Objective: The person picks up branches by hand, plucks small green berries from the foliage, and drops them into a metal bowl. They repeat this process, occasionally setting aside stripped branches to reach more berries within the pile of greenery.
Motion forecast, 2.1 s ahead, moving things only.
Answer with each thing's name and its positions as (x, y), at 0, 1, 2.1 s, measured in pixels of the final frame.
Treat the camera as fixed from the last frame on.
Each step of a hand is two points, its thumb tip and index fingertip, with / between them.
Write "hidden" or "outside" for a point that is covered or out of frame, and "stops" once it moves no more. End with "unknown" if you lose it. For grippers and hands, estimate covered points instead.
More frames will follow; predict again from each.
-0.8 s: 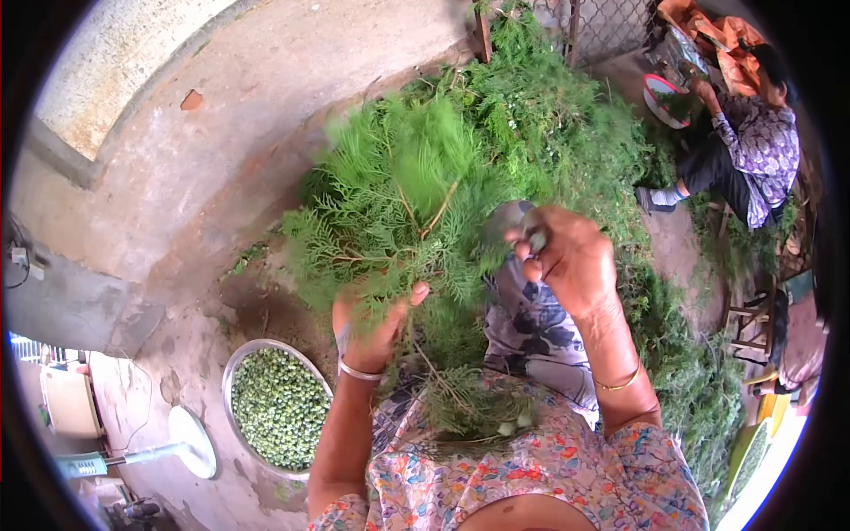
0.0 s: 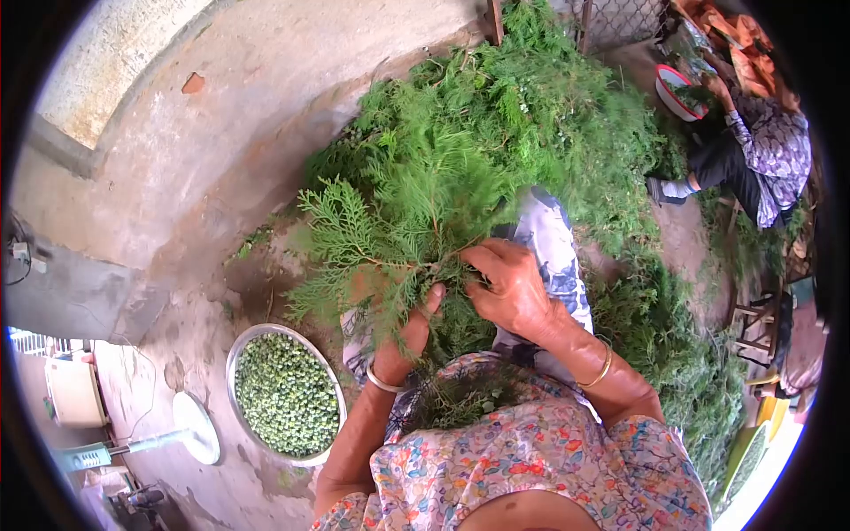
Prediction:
green cypress branch: (405, 239) (424, 260) (400, 263)
left hand: (442, 290)/(435, 277) (449, 302)/(441, 282) (425, 307)/(411, 286)
right hand: (471, 272)/(468, 256) (475, 292)/(476, 276) (448, 281)/(469, 281)

